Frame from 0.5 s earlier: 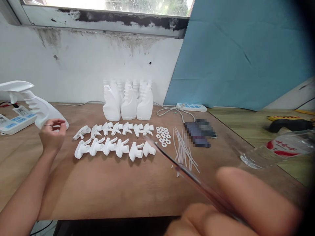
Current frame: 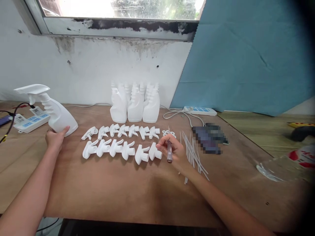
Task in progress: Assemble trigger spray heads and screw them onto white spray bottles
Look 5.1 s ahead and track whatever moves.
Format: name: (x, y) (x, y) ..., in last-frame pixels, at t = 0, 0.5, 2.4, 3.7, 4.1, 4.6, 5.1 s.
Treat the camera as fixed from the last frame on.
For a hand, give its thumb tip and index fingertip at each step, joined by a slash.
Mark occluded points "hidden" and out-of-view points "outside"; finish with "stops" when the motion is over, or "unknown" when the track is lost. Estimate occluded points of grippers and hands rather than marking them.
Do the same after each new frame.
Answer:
small clear-handled screwdriver: (169, 148) (181, 146) (199, 147) (165, 177) (174, 182) (201, 153) (197, 150)
white plastic bottle: (60, 118) (106, 125) hidden (106, 102) stops
white trigger spray head: (33, 92) (151, 133) (192, 136) (144, 171) (147, 182) (139, 168) (130, 168)
thin translucent dip tube: hidden hidden (172, 122) hidden (161, 176) (186, 154) hidden
left hand: (71, 126)/(61, 127) (95, 132)/(92, 126) unknown
right hand: (157, 146)/(162, 147) (174, 141)/(167, 143) (186, 136)/(190, 131) (157, 166)/(152, 165) (166, 170)/(177, 171) (186, 144)/(191, 152) (181, 142)/(169, 145)

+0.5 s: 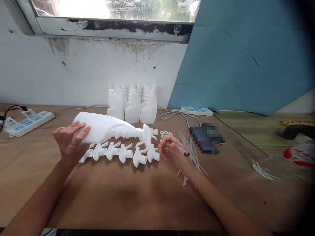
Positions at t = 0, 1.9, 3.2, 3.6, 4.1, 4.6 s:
small clear-handled screwdriver: (178, 147) (196, 147) (163, 181) (173, 185) (199, 154) (194, 151)
white plastic bottle: (101, 128) hidden (102, 104) stops
white trigger spray head: (147, 136) (189, 136) (141, 174) (145, 185) (136, 171) (124, 172)
thin translucent dip tube: hidden (169, 123) hidden (159, 179) (184, 155) hidden
right hand: (171, 142)/(165, 145) (183, 137)/(187, 132) (155, 169)/(150, 168) (163, 173)/(175, 173) (184, 145)/(189, 153) (178, 143)/(166, 147)

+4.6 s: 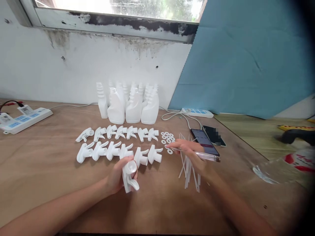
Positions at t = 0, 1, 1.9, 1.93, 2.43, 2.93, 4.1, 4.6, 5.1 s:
small clear-handled screwdriver: (199, 155) (157, 172) (156, 173) (155, 173) (143, 186) (176, 155) (209, 130) (229, 150) (227, 158)
white trigger spray head: (129, 176) (127, 186) (123, 180) (122, 177) (118, 172) (123, 184) (68, 132) (72, 145) hidden
white ring gasket: (132, 167) (131, 181) (125, 175) (123, 171) (120, 163) (155, 137) hidden hidden hidden
left hand: (132, 155)/(132, 175) (134, 172)/(134, 176) (129, 165)/(129, 170) (129, 164)/(128, 169) (127, 158)/(124, 166) (132, 169)/(131, 175) (63, 130)/(70, 128) (72, 134)/(74, 137) unknown
right hand: (183, 146)/(169, 149) (141, 177)/(147, 186) (144, 175)/(137, 187) (143, 175)/(136, 187) (137, 182)/(129, 180) (168, 153)/(158, 153) (205, 132)/(206, 130) (224, 143)/(220, 144) (224, 150)/(219, 151)

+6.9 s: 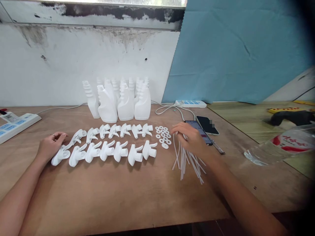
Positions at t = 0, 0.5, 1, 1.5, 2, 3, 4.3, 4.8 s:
white trigger spray head: (149, 150) (149, 150) (149, 150) (151, 151) (141, 172) stops
white ring gasket: hidden hidden hidden hidden hidden (146, 161) (139, 170) (138, 170)
left hand: (66, 135)/(66, 137) (66, 135)/(67, 137) (74, 133)/(76, 137) (143, 180)/(146, 182) (142, 179)/(142, 165) (140, 178)/(144, 172) (137, 177)/(143, 175) (137, 176)/(141, 176)

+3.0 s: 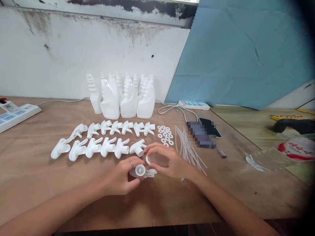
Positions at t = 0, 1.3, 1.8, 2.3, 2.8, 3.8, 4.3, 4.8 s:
thin translucent dip tube: hidden hidden hidden hidden hidden (180, 146) (178, 106) (158, 123)
white ring gasket: (148, 159) (141, 168) (140, 168) (140, 168) hidden hidden hidden hidden
left hand: (141, 177)/(146, 171) (139, 175)/(144, 173) (138, 174)/(142, 175) (139, 175)/(142, 175) (139, 175)/(136, 179) (139, 175)/(145, 164) (140, 177)/(146, 170) (141, 178)/(135, 176)
right hand: (151, 164)/(149, 157) (147, 173)/(140, 173) (146, 173)/(140, 174) (146, 174)/(140, 172) (143, 178)/(130, 164) (178, 148)/(185, 153) (172, 126)/(170, 125) (148, 141)/(154, 156)

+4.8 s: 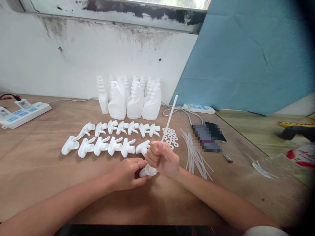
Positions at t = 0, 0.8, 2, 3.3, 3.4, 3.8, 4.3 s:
white plastic bottle: (103, 97) (103, 97) (103, 97) (103, 97) (103, 97) (101, 97) (87, 104)
white trigger spray head: (148, 171) (150, 171) hidden (174, 140) (171, 148) (195, 135) (180, 141)
thin translucent dip tube: (168, 125) (173, 119) (153, 137) (148, 135) (144, 137) (163, 93) (140, 120)
right hand: (158, 142)/(163, 156) (162, 139)/(168, 154) (149, 152)/(159, 165) (177, 143)/(175, 139) (177, 148)/(175, 145) (188, 143)/(192, 139) (182, 147)/(182, 140)

